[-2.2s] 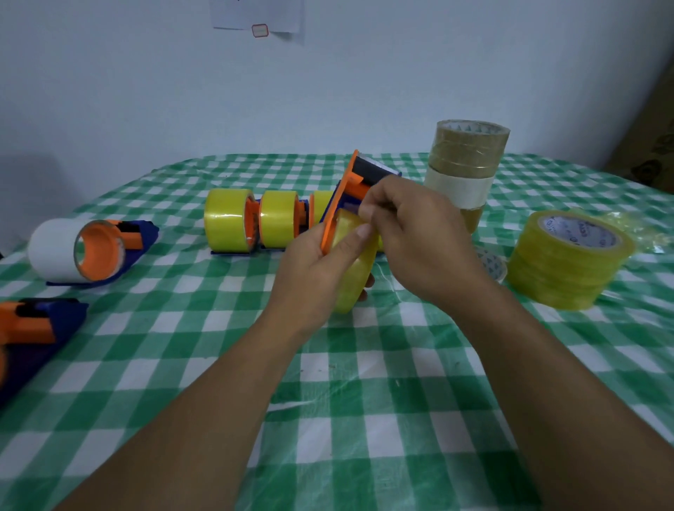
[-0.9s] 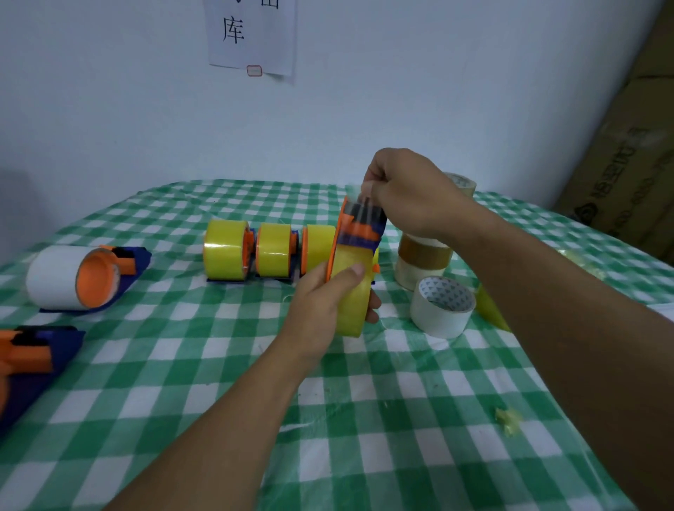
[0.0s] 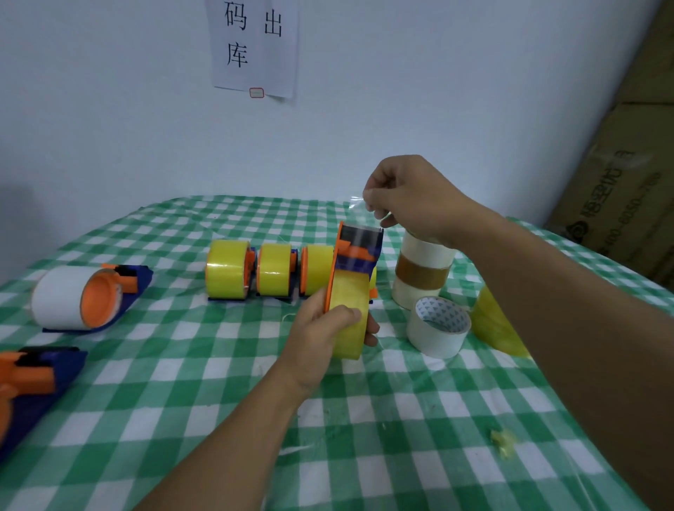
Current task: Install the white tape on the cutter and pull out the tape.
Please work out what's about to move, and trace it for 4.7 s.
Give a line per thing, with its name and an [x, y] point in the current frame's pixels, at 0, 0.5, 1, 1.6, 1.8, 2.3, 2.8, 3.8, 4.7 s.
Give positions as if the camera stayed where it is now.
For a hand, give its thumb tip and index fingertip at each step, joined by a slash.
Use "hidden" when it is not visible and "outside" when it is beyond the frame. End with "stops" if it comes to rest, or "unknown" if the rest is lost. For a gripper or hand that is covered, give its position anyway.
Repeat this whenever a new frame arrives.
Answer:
orange and blue tape cutter with yellowish tape roll: [352, 290] [350, 290] [351, 291] [354, 290] [352, 287] [357, 288] [334, 289] stops
left hand: [358, 314]/[369, 299] [355, 313]/[367, 301] [356, 314]/[368, 301] [359, 315]/[368, 299] [356, 313]/[368, 297] [361, 295]/[371, 297] [324, 262]/[352, 289] [327, 269]/[349, 291] [326, 270]/[350, 293]
right hand: [378, 198]/[373, 201] [375, 198]/[364, 199] [376, 201]/[368, 202] [364, 197]/[371, 205] [364, 195]/[369, 210] [353, 199]/[359, 212] [334, 204]/[340, 215] [343, 206]/[353, 217] [342, 209]/[351, 218]

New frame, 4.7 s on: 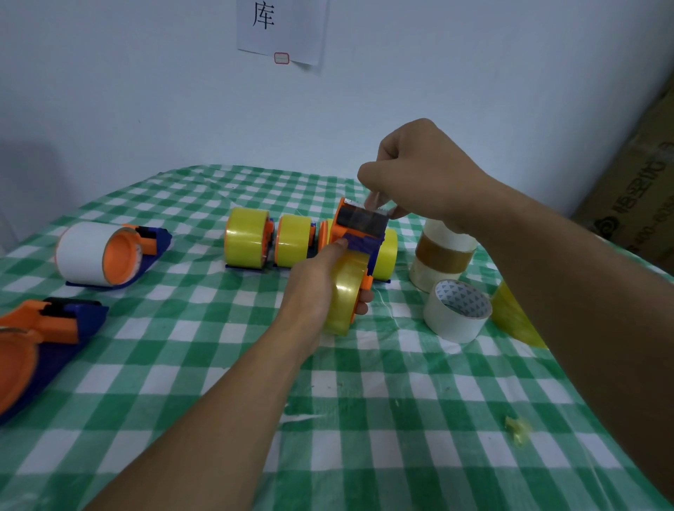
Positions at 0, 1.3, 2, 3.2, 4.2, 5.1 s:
orange and blue tape cutter with yellowish tape roll: [352, 267] [354, 267] [359, 265] [370, 263] [361, 270] [364, 275]
left hand: [348, 243]/[371, 269] [370, 251]/[373, 276] [374, 265]/[377, 273] [345, 255]/[370, 263] [358, 277]/[365, 251] [388, 275]/[378, 246]
right hand: [372, 178]/[381, 189] [356, 173]/[376, 192] [370, 166]/[383, 183] [384, 146]/[391, 163] [378, 132]/[382, 149] [374, 138]/[384, 158]

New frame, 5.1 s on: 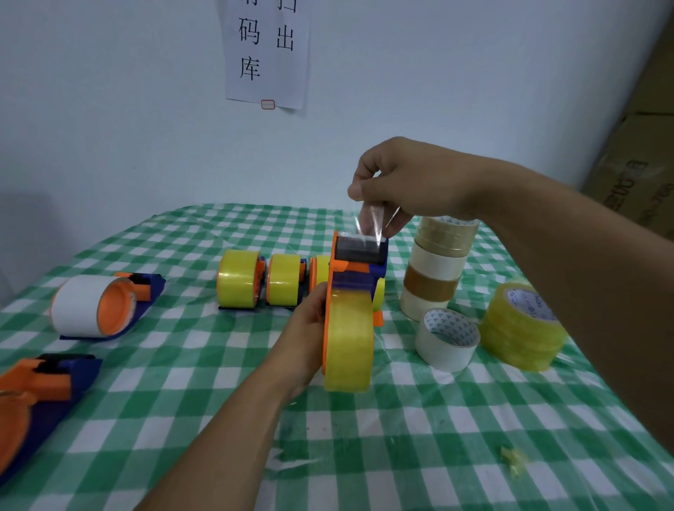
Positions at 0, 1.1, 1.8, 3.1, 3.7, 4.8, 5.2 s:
orange and blue tape cutter with yellowish tape roll: [352, 314] [361, 317] [351, 309] [333, 294] [307, 341] [337, 355] [329, 352]
left hand: [373, 314]/[364, 285] [358, 320]/[365, 292] [356, 309]/[367, 298] [333, 297]/[349, 291] [299, 355]/[323, 353] [299, 383]/[316, 383] [294, 376]/[312, 380]
right hand: [351, 188]/[362, 204] [365, 240]/[370, 237] [361, 231]/[352, 234] [397, 246]/[393, 252] [343, 376]/[318, 365] [374, 385]/[340, 382] [374, 382]/[339, 374]

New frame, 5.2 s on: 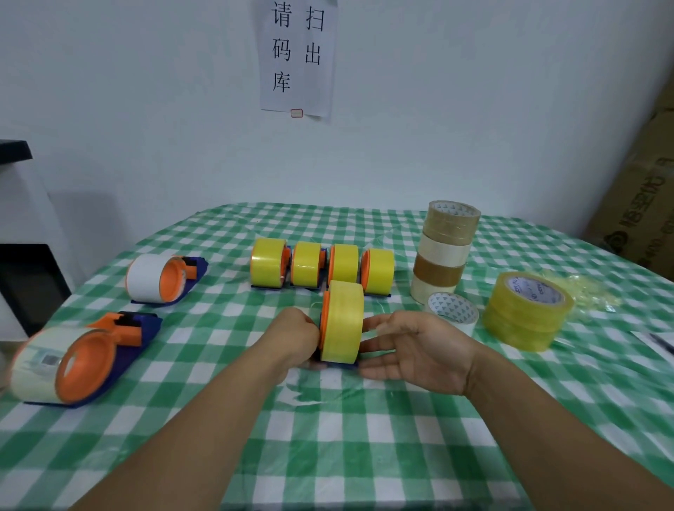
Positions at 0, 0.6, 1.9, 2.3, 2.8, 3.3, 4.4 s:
orange and blue tape cutter with yellowish tape roll: [341, 322] [339, 323] hidden [359, 300] stops
small piece of clear tape: hidden hidden [400, 298] [408, 305] [412, 309] [415, 313] [420, 303]
left hand: [311, 339]/[326, 343] [313, 339]/[321, 342] [395, 301]/[401, 305] [401, 309]/[406, 309] [402, 309]/[414, 309] [400, 312]/[409, 305] [414, 326]/[410, 302]
right hand: [373, 337]/[348, 335] [367, 329]/[351, 335] [410, 281]/[407, 288] [420, 305]/[417, 298] [425, 318]/[409, 307] [428, 317]/[417, 310] [426, 308]/[428, 304]

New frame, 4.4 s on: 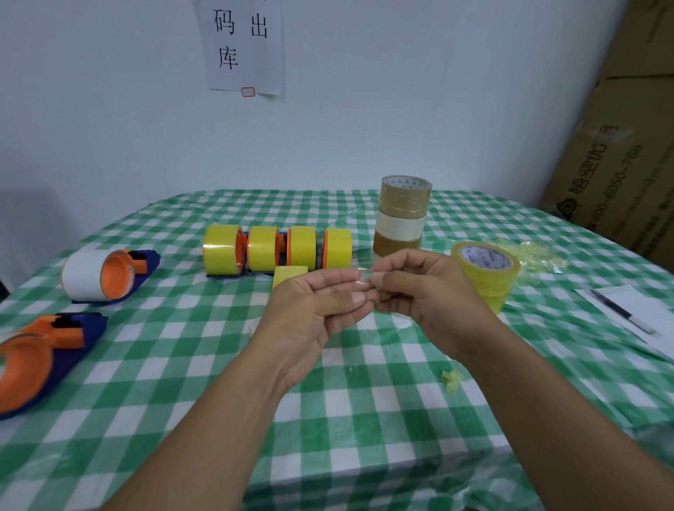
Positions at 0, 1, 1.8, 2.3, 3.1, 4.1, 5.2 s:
small piece of clear tape: [368, 277] [367, 283] [374, 288] [377, 285] hidden hidden [464, 372]
left hand: [362, 300]/[359, 277] [364, 282]/[364, 281] [364, 284]/[368, 292] [373, 282]/[382, 290] [373, 288]/[381, 292] [408, 332]/[419, 329] [409, 353]/[413, 359]
right hand: [374, 282]/[374, 277] [378, 288]/[376, 280] [381, 292]/[381, 290] [377, 291]/[377, 287] [382, 285]/[389, 294] [413, 315]/[416, 325] [456, 346]/[469, 363]

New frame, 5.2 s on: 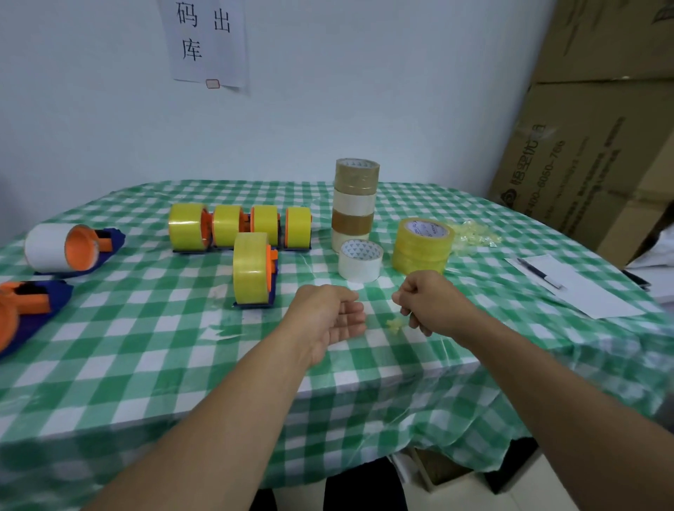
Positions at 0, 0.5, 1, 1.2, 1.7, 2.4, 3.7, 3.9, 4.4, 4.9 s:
orange and blue tape cutter with white barcode-labelled roll: [21, 311] [21, 311] [21, 311] [21, 311] [21, 311] [21, 311] [153, 155] [216, 148] [306, 213] [312, 261]
left hand: [355, 300]/[358, 305] [345, 304]/[348, 308] [340, 297]/[343, 302] [331, 290]/[335, 295] [199, 219]/[199, 236] [41, 259]/[16, 265] [128, 146]/[92, 123] [212, 150]/[160, 126] [298, 210]/[328, 220] [303, 274]/[334, 267]
right hand: [396, 296]/[406, 308] [406, 306]/[389, 309] [408, 299]/[387, 307] [383, 292]/[377, 300] [228, 214]/[247, 235] [102, 239]/[125, 250] [161, 176]/[162, 193] [236, 176]/[226, 184] [334, 234]/[307, 227] [327, 246]/[305, 285]

